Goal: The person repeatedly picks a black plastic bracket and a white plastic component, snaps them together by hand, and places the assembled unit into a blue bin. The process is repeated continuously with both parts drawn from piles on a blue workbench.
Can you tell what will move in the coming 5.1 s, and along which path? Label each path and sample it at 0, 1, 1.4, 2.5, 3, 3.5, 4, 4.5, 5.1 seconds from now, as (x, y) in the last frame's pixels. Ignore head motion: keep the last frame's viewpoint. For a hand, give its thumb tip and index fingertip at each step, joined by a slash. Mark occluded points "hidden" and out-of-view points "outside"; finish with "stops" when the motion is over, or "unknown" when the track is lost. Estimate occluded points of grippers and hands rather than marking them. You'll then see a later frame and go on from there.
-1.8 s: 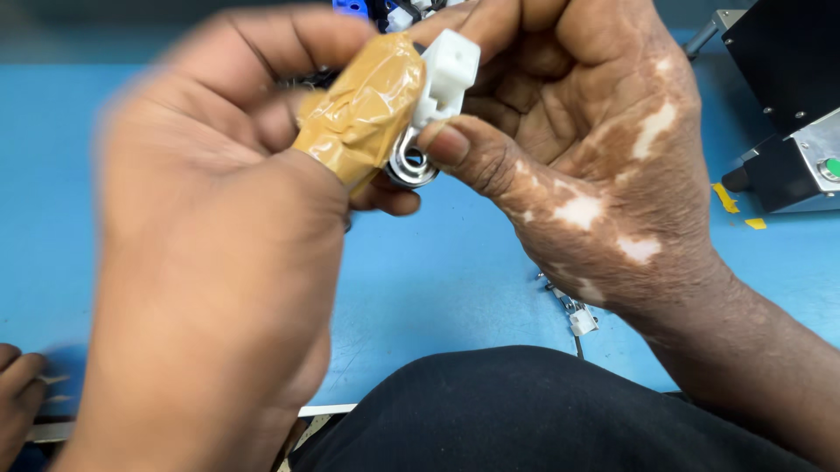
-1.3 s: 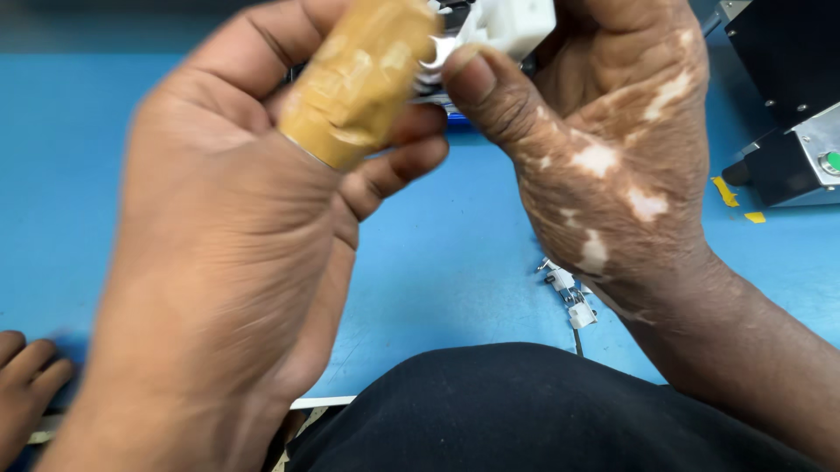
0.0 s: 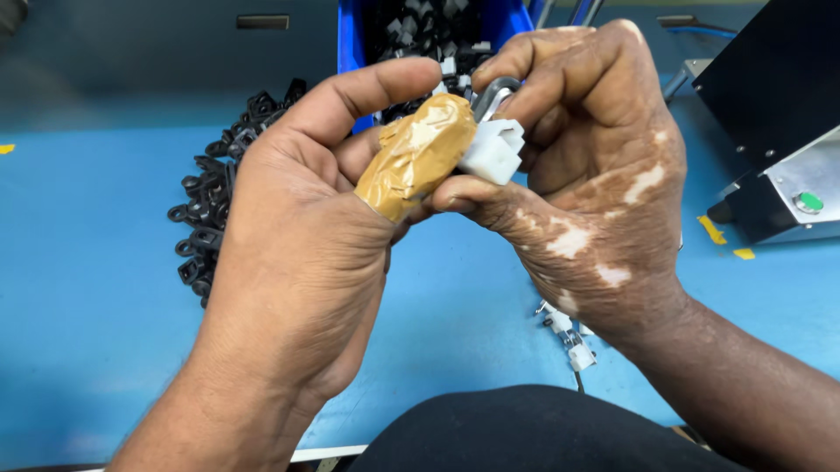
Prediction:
white plastic component with metal tab: (492, 149) (471, 167) (464, 166) hidden hidden hidden hidden hidden hidden
black plastic bracket: (491, 98) (472, 129) (467, 133) hidden hidden hidden hidden hidden hidden
black plastic bracket: hidden hidden hidden (349, 248) (392, 227) (449, 220) (457, 203) (509, 152) (481, 157)
white plastic component with metal tab: hidden hidden hidden hidden (477, 229) (488, 185) (507, 198) (542, 132) (524, 128)
left hand: (458, 168)/(434, 79) (439, 163)/(424, 123) (396, 203)/(413, 115) (349, 259)/(345, 228) (377, 240)/(392, 216) (422, 237)/(439, 193) (444, 198)/(478, 204) (502, 197)/(503, 125) (429, 197)/(454, 118)
right hand: (442, 202)/(525, 117) (447, 212)/(499, 104) (431, 208)/(493, 101) (534, 289)/(545, 259) (476, 246)/(462, 230) (483, 197)/(481, 165) (507, 214)/(512, 172) (545, 161)/(550, 133) (515, 163)/(529, 124)

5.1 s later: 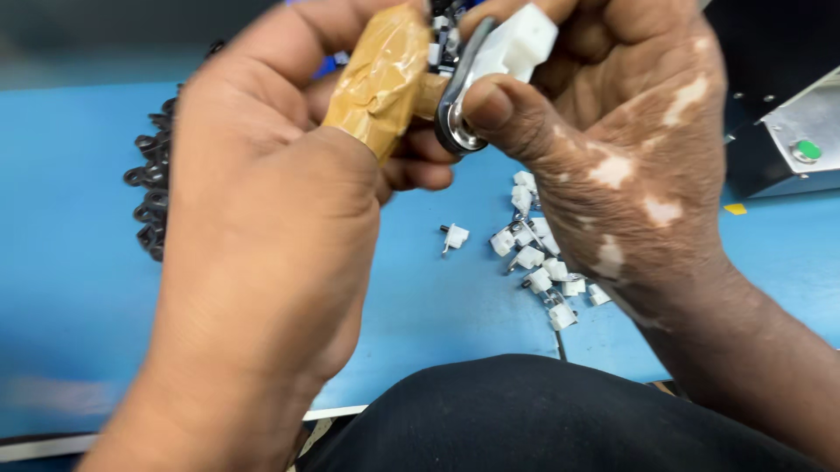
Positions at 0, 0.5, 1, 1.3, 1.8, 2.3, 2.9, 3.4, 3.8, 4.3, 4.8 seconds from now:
black plastic bracket: (457, 92) (423, 82) (388, 72) (387, 73) hidden hidden hidden hidden hidden hidden hidden
white plastic component with metal tab: (512, 50) (529, 35) (435, 68) (429, 83) hidden hidden hidden hidden hidden hidden hidden
black plastic bracket: hidden hidden hidden hidden hidden (346, 212) (392, 199) (387, 100) (406, 189) (422, 68) (381, 82)
white plastic component with metal tab: (454, 237) (454, 237) (454, 237) (454, 237) (465, 260) (457, 239) (413, 164) (417, 77) (430, 100) (529, 46) (472, 57)
left hand: (395, 146)/(423, 41) (412, 63)/(389, 6) (358, 105)/(331, 22) (320, 125)/(342, 28) (284, 192)/(300, 166) (356, 212)/(344, 192) (354, 162)/(390, 178) (382, 124)/(365, 42) (382, 124)/(371, 89) (381, 96)/(364, 48) (358, 57)/(339, 7)
right hand: (498, 94)/(518, 47) (463, 47)/(472, 42) (418, 131)/(459, 46) (388, 134)/(446, 14) (468, 252)/(436, 189) (456, 264)/(464, 224) (420, 187)/(414, 148) (427, 116)/(414, 63) (414, 145)/(443, 70) (464, 94)/(477, 64) (440, 72)/(456, 40)

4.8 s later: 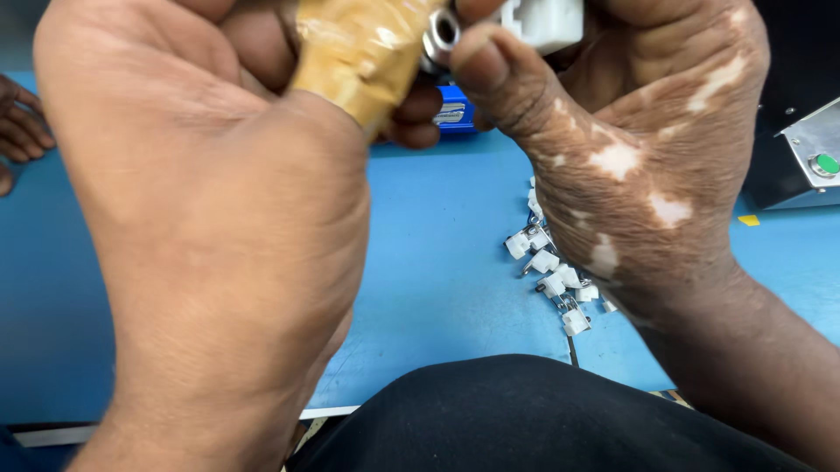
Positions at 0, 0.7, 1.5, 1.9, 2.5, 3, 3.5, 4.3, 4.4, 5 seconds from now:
black plastic bracket: (440, 46) (464, 47) (536, 41) (545, 63) hidden hidden hidden hidden hidden hidden
white plastic component with metal tab: (545, 21) (501, 88) (518, 100) (549, 109) hidden hidden hidden hidden hidden hidden
pile of white plastic components: (551, 262) (551, 262) (551, 262) (551, 262) (551, 262) (617, 206) (567, 177) (489, 198) (499, 202) (474, 213)
left hand: (423, 12)/outside (404, 84)/(395, 12) (460, 141)/(450, 42) (474, 157)/(471, 70) (351, 167)/(316, 86) (368, 184)/(349, 133) (423, 175)/(411, 145) (360, 223)/(375, 195) (358, 233)/(375, 201) (395, 278)/(392, 236)
right hand: (506, 38)/(519, 6) (430, 151)/(509, 33) (450, 168)/outside (461, 220)/(518, 86) (583, 166)/(604, 117) (637, 195)/(669, 172) (511, 215)/(548, 169) (528, 148)/(519, 134) (560, 92)/(562, 91) (510, 167)/(503, 150)

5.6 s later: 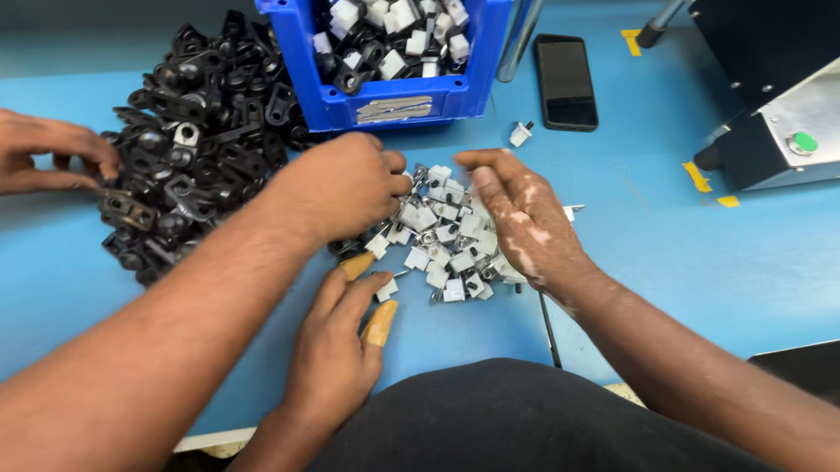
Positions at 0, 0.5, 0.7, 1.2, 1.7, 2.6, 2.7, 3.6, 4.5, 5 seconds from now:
black plastic bracket: hidden (347, 261) (347, 261) (342, 286) (282, 300) (300, 289) (305, 284) (372, 237) (344, 218) (269, 304)
white plastic component with metal tab: (521, 134) (521, 134) (521, 134) (521, 134) (507, 154) (489, 178) (485, 191) (387, 219) (354, 217) (490, 217)
pile of white plastic components: (446, 233) (448, 228) (426, 228) (411, 224) (395, 229) stops
left hand: (384, 315)/(385, 276) (327, 301)/(343, 240) (324, 298)/(346, 247) (348, 308)/(340, 276) (312, 317)/(290, 283) (285, 315)/(300, 248) (287, 314)/(303, 245) (341, 241)/(365, 211) (323, 218)/(355, 221) (284, 308)/(277, 281)
right hand: (492, 179)/(474, 180) (510, 195)/(522, 192) (454, 202)/(452, 199) (425, 241)/(452, 200) (455, 168)/(461, 147) (489, 193)/(481, 178) (483, 206)/(479, 184) (402, 236)/(387, 199) (384, 221)/(359, 189) (484, 226)/(492, 212)

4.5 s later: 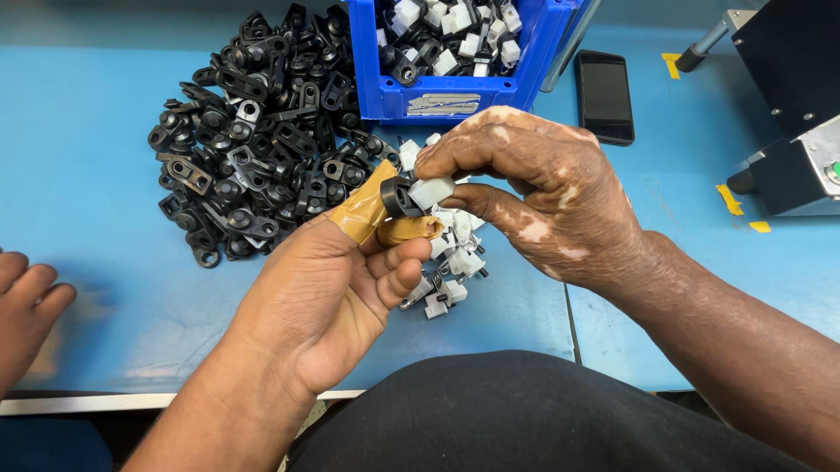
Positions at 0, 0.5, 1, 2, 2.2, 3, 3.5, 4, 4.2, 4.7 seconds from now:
black plastic bracket: (399, 198) (305, 280) (299, 286) (298, 293) (311, 288) (304, 292) (293, 288) (298, 295) stops
white plastic component with metal tab: (432, 191) (523, 213) (517, 214) (516, 216) (518, 217) (505, 241) (517, 221) (519, 211) stops
left hand: (375, 197)/(404, 203) (318, 286)/(312, 259) (298, 312)/(307, 263) (304, 309)/(302, 264) (289, 298)/(265, 258) (314, 302)/(309, 270) (293, 307)/(298, 268) (298, 321)/(301, 267) stops
right hand: (442, 202)/(425, 168) (515, 222)/(523, 209) (511, 229)/(517, 204) (511, 228)/(520, 201) (546, 208)/(562, 185) (490, 261)/(483, 235) (520, 236)/(514, 217) (524, 225)/(524, 202) (539, 212)/(535, 196) (537, 211)/(533, 195)

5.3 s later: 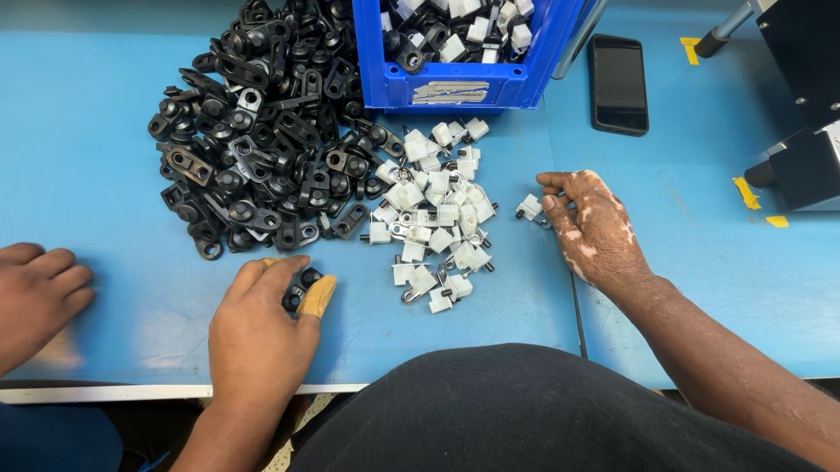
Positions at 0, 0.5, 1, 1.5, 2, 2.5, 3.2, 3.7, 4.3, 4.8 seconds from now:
black plastic bracket: (302, 288) (303, 288) (300, 279) (407, 191) (459, 146) (485, 79) (476, 31) outside outside outside
white plastic component with metal tab: (529, 207) (529, 207) (525, 218) (451, 163) (467, 57) (486, 5) outside (599, 9) (536, 57) outside
left hand: (302, 311)/(301, 259) (301, 315)/(302, 262) (299, 297)/(306, 256) (369, 176)/(408, 181) (417, 110)/(410, 33) (452, 33)/outside (484, 105)/(455, 7) (439, 14)/outside (428, 94)/outside (336, 112)/(342, 59)
right hand: (548, 204)/(543, 188) (548, 205)/(543, 189) (527, 233)/(530, 217) (456, 192)/(453, 148) (472, 96)/(456, 61) (528, 24)/(534, 59) (537, 81)/(529, 46) (534, 25)/(528, 58) (482, 111)/(529, 22) (430, 33)/(452, 7)

